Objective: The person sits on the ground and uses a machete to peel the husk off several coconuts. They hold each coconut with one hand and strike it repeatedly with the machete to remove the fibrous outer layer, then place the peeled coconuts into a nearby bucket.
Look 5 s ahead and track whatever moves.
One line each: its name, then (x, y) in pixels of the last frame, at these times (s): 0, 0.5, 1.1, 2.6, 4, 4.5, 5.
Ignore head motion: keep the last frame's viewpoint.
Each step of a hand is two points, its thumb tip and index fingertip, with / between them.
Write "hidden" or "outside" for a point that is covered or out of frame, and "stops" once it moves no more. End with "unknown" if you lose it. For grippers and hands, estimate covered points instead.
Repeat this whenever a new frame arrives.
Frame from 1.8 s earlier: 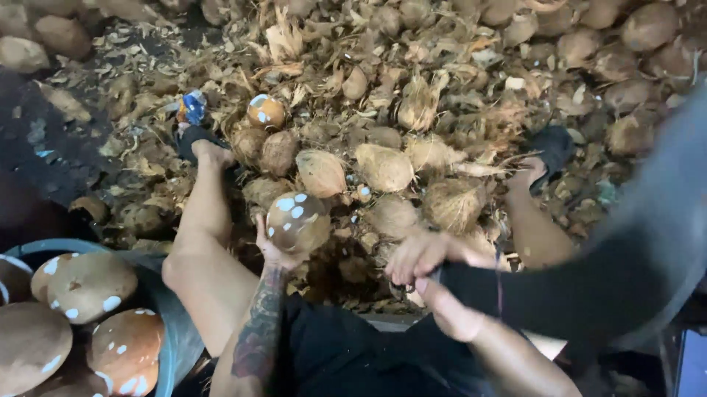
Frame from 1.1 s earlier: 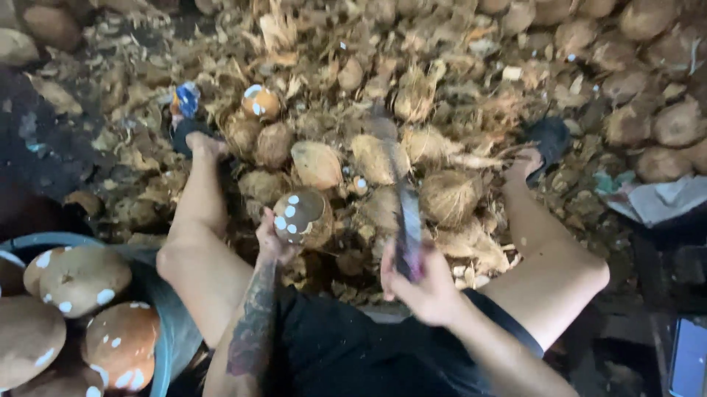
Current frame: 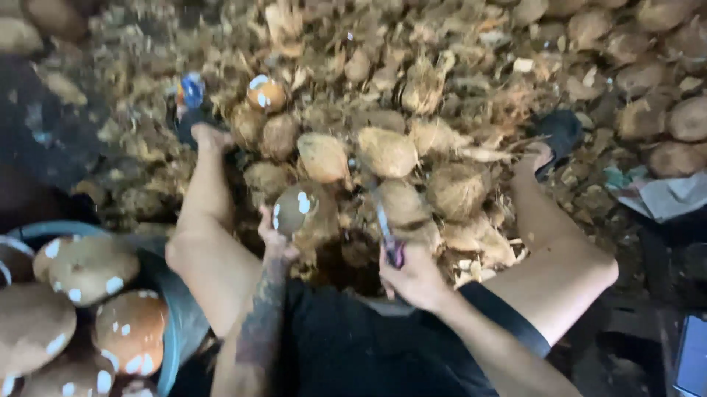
curved machete: (378, 212) (355, 236) (378, 226) (467, 346) (372, 240) (426, 291) (498, 303)
dark coconut with white spots: (303, 212) (309, 220) (308, 223) (311, 224) (311, 214) (305, 213) (307, 218)
left hand: (269, 204)/(294, 201) (280, 208)/(297, 206) (273, 206)/(299, 201) (286, 205)/(303, 202) (281, 201)/(302, 196) stops
right hand: (378, 266)/(386, 287) (370, 286)/(373, 295) (385, 273)/(391, 282) (381, 276)/(382, 277) (386, 277)/(385, 281) (364, 255)/(366, 255) (380, 271)/(381, 269)

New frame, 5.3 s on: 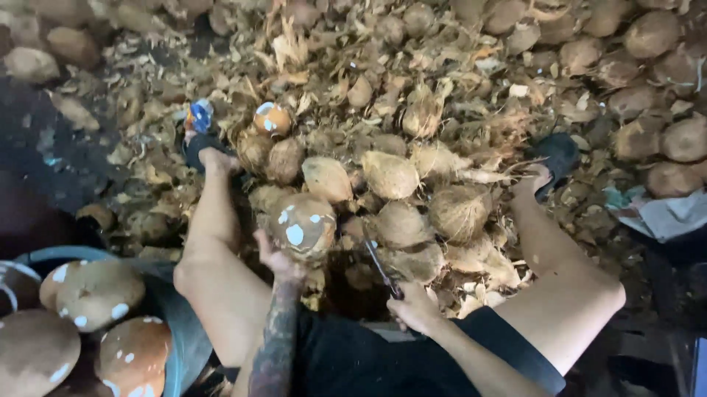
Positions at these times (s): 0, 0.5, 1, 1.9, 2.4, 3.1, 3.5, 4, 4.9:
curved machete: (378, 262) (343, 248) (369, 222) (405, 318) (405, 318) (405, 318) (405, 318) (376, 272) (436, 272)
dark coconut with white spots: (304, 226) (306, 221) (302, 219) (322, 223) (324, 219) (315, 107) (314, 113) stops
round brown coconut: (285, 159) (285, 159) (285, 159) (285, 159) (285, 159) (285, 159) (288, 155) (255, 156) (314, 246)
left hand: (269, 215)/(289, 204) (292, 220)/(291, 211) (271, 210)/(290, 209) (297, 212)/(313, 214) (297, 207)/(306, 201) (254, 150)/(248, 150) (306, 178)/(284, 142) (250, 148)/(221, 145) (289, 214)/(300, 219)
right hand: (389, 300)/(387, 304) (359, 294)/(364, 296) (364, 273)/(366, 276) (338, 226)/(351, 213) (331, 216)/(334, 193) (303, 111)/(318, 89) (315, 118)/(321, 112) (391, 297)/(388, 275) (380, 298)/(381, 298)

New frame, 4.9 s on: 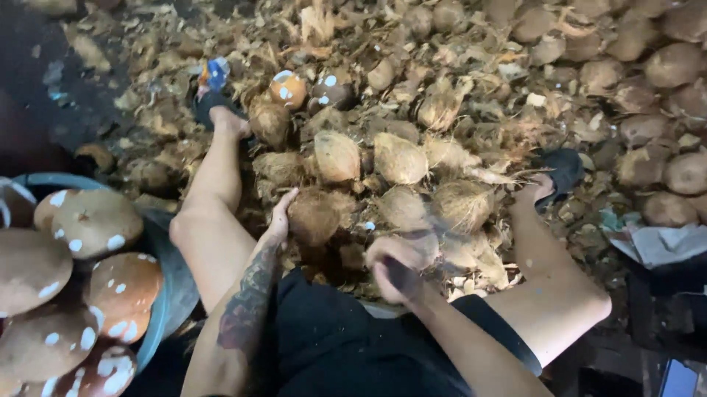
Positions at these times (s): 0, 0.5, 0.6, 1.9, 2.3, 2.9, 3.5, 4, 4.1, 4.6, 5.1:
curved machete: (425, 265) (380, 192) (370, 192) (353, 213) (366, 221) (350, 253) (328, 233) (330, 241) (355, 254) (340, 239) (471, 337)
round brown coconut: (314, 216) (331, 222) (338, 225) (321, 212) (302, 195) (310, 212) (308, 201) (295, 200) (296, 202) (303, 202) (306, 213)
left hand: (295, 180)/(302, 189) (318, 184)/(326, 193) (323, 185)/(333, 201) (290, 184)/(309, 188) (264, 176)/(301, 175) (288, 190)/(306, 192) (279, 180)/(302, 182) (269, 179)/(293, 181) (262, 178)/(290, 178) (271, 189)/(293, 188) (284, 190)/(294, 191)
right hand: (377, 267)/(378, 268) (351, 231)/(369, 189) (352, 232)/(363, 220) (336, 236)/(343, 230) (349, 261)/(356, 265) (349, 284)/(357, 293) (328, 277)/(333, 277) (340, 274)/(343, 263) (351, 284)/(351, 289) (348, 267)/(348, 275) (362, 270)/(370, 267)

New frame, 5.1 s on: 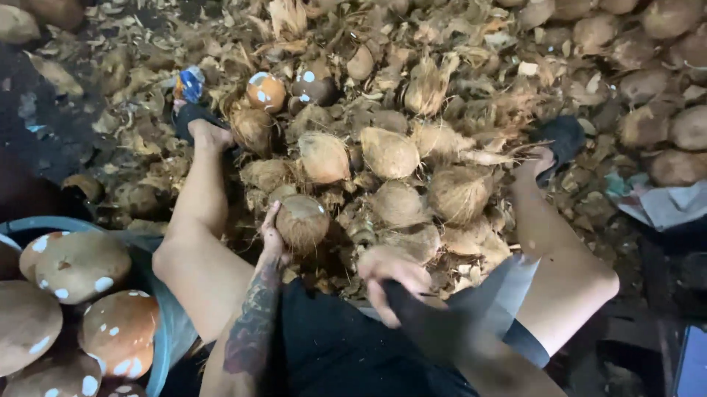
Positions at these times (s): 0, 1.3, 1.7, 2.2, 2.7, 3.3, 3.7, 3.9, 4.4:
curved machete: (486, 320) (386, 218) (352, 249) (518, 357) (534, 244) (574, 303) (348, 237) (545, 308) (403, 221)
left hand: (276, 200)/(288, 199) (297, 217)/(294, 200) (288, 206)/(304, 201) (281, 198)/(299, 197) (286, 193)/(306, 196) (284, 198)/(302, 200) (274, 194)/(296, 195) (277, 195)/(300, 195) (276, 207)/(304, 206)
right hand: (362, 280)/(370, 275) (367, 307)/(378, 305) (363, 290)/(366, 287) (366, 284)/(372, 293) (389, 269)/(389, 275) (363, 261)/(362, 264) (370, 285)/(371, 285) (384, 289)/(382, 292) (383, 273)/(385, 278)

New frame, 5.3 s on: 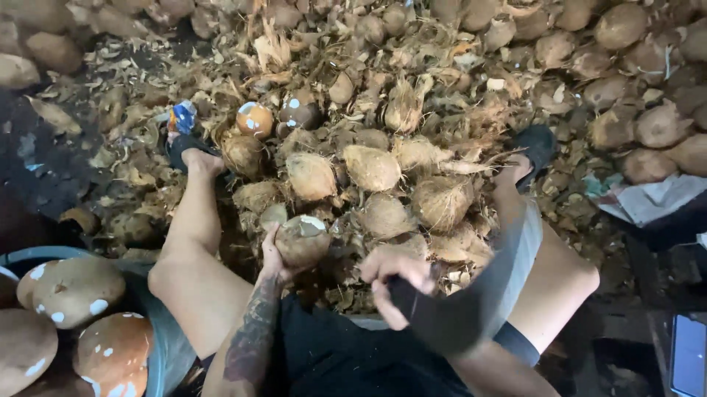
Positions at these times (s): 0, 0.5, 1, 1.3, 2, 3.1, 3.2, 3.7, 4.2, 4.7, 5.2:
curved machete: (492, 298) (379, 201) (368, 267) (420, 200) (365, 218) (333, 242) (354, 259) (337, 256) (415, 331) (313, 260) (471, 258)
round brown coconut: (302, 240) (290, 223) (310, 237) (306, 236) (303, 234) (296, 225) (297, 230) (297, 231) (302, 232) (287, 227) (293, 230)
left hand: (277, 213)/(300, 223) (240, 229)/(289, 206) (284, 225)/(311, 221) (288, 219)/(307, 221) (267, 215)/(299, 207) (283, 221)/(296, 213) (273, 224)/(298, 215) (272, 216)/(299, 214) (278, 216)/(299, 215) (282, 237)/(274, 216) (270, 216)/(288, 212)
right hand: (376, 279)/(385, 281) (369, 267)/(367, 269) (369, 300)/(370, 306) (379, 268)/(384, 275) (342, 267)/(346, 264) (359, 284)/(360, 290) (367, 297)/(371, 306) (357, 297)/(359, 297) (358, 300)/(357, 283) (331, 311)/(332, 307) (351, 280)/(360, 283)

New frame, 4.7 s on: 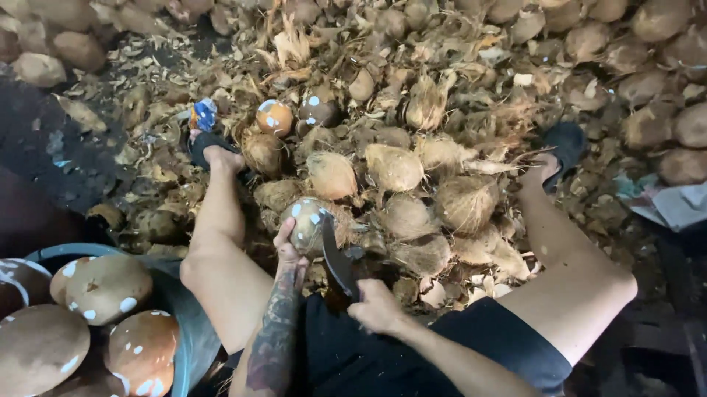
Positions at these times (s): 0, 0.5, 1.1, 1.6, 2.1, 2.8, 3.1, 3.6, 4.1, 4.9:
curved machete: (336, 259) (513, 267) (536, 370) (453, 269) (406, 223) (484, 197) (350, 260) (505, 343) (361, 224) (358, 252)
round brown coconut: (308, 225) (314, 228) (330, 226) (329, 228) (304, 222) (307, 227) (307, 229) (307, 225) (316, 212) (302, 225)
left hand: (304, 235)/(295, 213) (292, 214)/(308, 209) (315, 216)/(328, 213) (318, 214)/(326, 224) (272, 213)/(296, 209) (288, 216)/(297, 218) (295, 218)/(293, 213) (300, 223)/(288, 210) (298, 214)/(311, 208) (287, 214)/(297, 214)
right hand: (354, 311)/(355, 306) (385, 286)/(391, 289) (405, 292)/(408, 280) (383, 309)/(384, 318) (394, 270)/(395, 279) (386, 271)/(394, 280) (358, 296)/(363, 306) (374, 284)/(379, 274) (337, 281)/(345, 281) (362, 289)/(364, 291)

